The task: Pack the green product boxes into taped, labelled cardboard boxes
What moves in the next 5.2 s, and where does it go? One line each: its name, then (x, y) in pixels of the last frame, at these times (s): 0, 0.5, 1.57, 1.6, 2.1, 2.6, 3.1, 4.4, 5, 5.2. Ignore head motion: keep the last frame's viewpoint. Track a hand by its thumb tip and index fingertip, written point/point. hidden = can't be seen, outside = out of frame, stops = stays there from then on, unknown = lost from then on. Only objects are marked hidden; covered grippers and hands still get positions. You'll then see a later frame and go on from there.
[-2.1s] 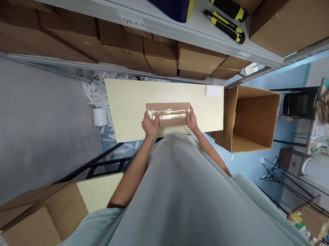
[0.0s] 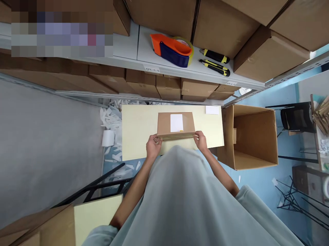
left hand: (162, 139)/(159, 136) (164, 145)/(164, 140) (165, 143)/(164, 141) (165, 143)/(164, 141) (165, 144)/(164, 141) (164, 144)/(164, 141) (164, 144)/(164, 141) (160, 131)/(158, 128) (157, 141)/(151, 130) (163, 140)/(157, 128)
right hand: (194, 136)/(193, 134) (193, 140)/(191, 135) (194, 139)/(193, 136) (194, 139)/(193, 136) (194, 139)/(193, 136) (194, 139)/(193, 135) (193, 139)/(193, 135) (193, 128)/(192, 130) (191, 139)/(197, 129) (187, 141)/(193, 128)

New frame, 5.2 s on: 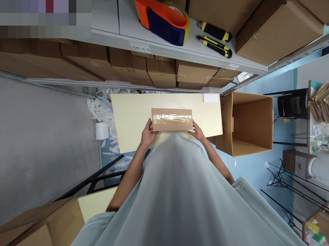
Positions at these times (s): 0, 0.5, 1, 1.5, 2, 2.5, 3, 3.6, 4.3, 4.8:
small taped cardboard box with white label: (172, 120) (175, 121) (176, 120) (173, 121) (170, 121) (165, 115) (168, 113) (166, 112) stops
orange and blue tape dispenser: (163, 21) (163, 21) (163, 21) (163, 21) (163, 21) (163, 21) (158, 21) (188, 136) (190, 160) (196, 166)
left hand: (160, 130)/(152, 118) (159, 123)/(158, 119) (164, 121)/(161, 120) (162, 121)/(159, 120) (161, 121)/(158, 121) (154, 124)/(142, 127) (172, 113)/(160, 106) (186, 152)/(184, 146) (182, 178)/(174, 169) (187, 178)/(189, 176)
right hand: (185, 131)/(191, 118) (191, 119)/(191, 120) (192, 117)/(190, 121) (191, 118)/(189, 119) (191, 118)/(190, 117) (182, 117)/(186, 112) (153, 26)/(154, 19) (188, 143)/(185, 138) (192, 169)/(191, 162) (200, 170)/(200, 163)

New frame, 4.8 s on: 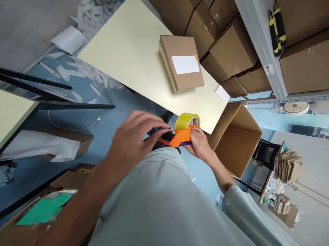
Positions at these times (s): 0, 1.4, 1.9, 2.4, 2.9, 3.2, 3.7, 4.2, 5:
small taped cardboard box with white label: (181, 64) (181, 64) (183, 59) (183, 65) (185, 70) (186, 77) (179, 73) (178, 79) (180, 80)
orange and blue tape dispenser: (181, 132) (194, 118) (180, 116) (165, 112) (196, 129) (188, 124) (183, 124) (191, 131) (175, 123)
left hand: (167, 128)/(169, 130) (163, 79)/(157, 75) (178, 79)/(171, 74) (179, 65)/(163, 56) (180, 67)/(167, 56) (187, 73)/(180, 59) (204, 86)/(199, 75) (192, 100)/(198, 85) (186, 108)/(186, 91)
right hand: (177, 146)/(181, 140) (190, 122)/(193, 123) (173, 120)/(179, 121) (158, 115)/(162, 117) (192, 131)/(193, 134) (183, 126)/(187, 128) (178, 128)/(182, 129) (187, 135)/(190, 135) (171, 129)/(174, 127)

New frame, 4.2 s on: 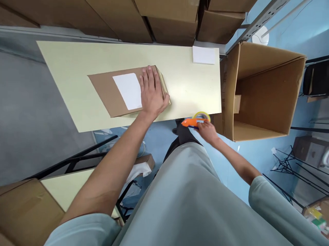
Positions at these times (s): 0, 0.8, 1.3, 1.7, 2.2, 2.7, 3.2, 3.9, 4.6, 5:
small taped cardboard box with white label: (129, 91) (130, 91) (130, 86) (129, 84) (130, 85) (50, 58) (50, 58) (131, 81) (131, 74) (131, 77)
orange and blue tape dispenser: (196, 122) (176, 124) (171, 127) (197, 107) (187, 83) outside hidden hidden hidden hidden
left hand: (169, 95)/(161, 70) (168, 110)/(154, 92) (163, 109)/(149, 89) (161, 110)/(149, 90) (160, 110)/(148, 92) unknown
right hand: (193, 128)/(197, 126) (175, 133)/(178, 128) (170, 137)/(174, 132) (193, 115)/(199, 113) (178, 88)/(186, 88) outside unknown

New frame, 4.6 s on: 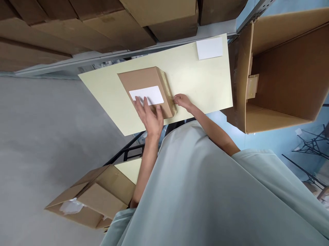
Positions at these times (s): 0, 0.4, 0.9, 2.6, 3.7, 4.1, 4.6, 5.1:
small taped cardboard box with white label: (148, 94) (148, 94) (148, 95) (142, 94) (155, 95) (155, 95) (153, 92) (153, 92)
left hand: (160, 107)/(145, 96) (171, 108)/(160, 96) (172, 109)/(162, 97) (156, 111)/(148, 106) (143, 92)/(138, 88) (147, 83)/(118, 69) (200, 64)/(193, 52) (202, 69)/(197, 58)
right hand: (171, 98)/(175, 99) (173, 98)/(173, 98) (176, 97)/(177, 100) (148, 93)/(156, 84) unknown

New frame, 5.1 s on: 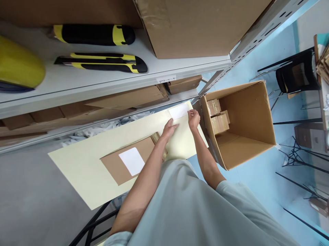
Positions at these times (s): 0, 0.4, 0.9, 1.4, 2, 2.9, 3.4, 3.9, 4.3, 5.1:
white adhesive label: (179, 111) (174, 113) (164, 119) (164, 119) (134, 173) (78, 224) (87, 224) outside outside outside
left hand: (178, 125)/(173, 116) (171, 112)/(169, 112) (156, 117)/(157, 121) (154, 120)/(156, 124) (127, 173)/(132, 168) (72, 245)/(102, 207) (88, 241)/(107, 213) outside/(88, 238) outside outside
right hand: (190, 111)/(188, 110) (179, 116)/(177, 116) (176, 118)/(170, 109) (176, 117)/(170, 109) (156, 136)/(156, 129) (85, 226)/(119, 194) (81, 233)/(112, 203) (63, 245)/(98, 211) (60, 235)/(92, 194) outside

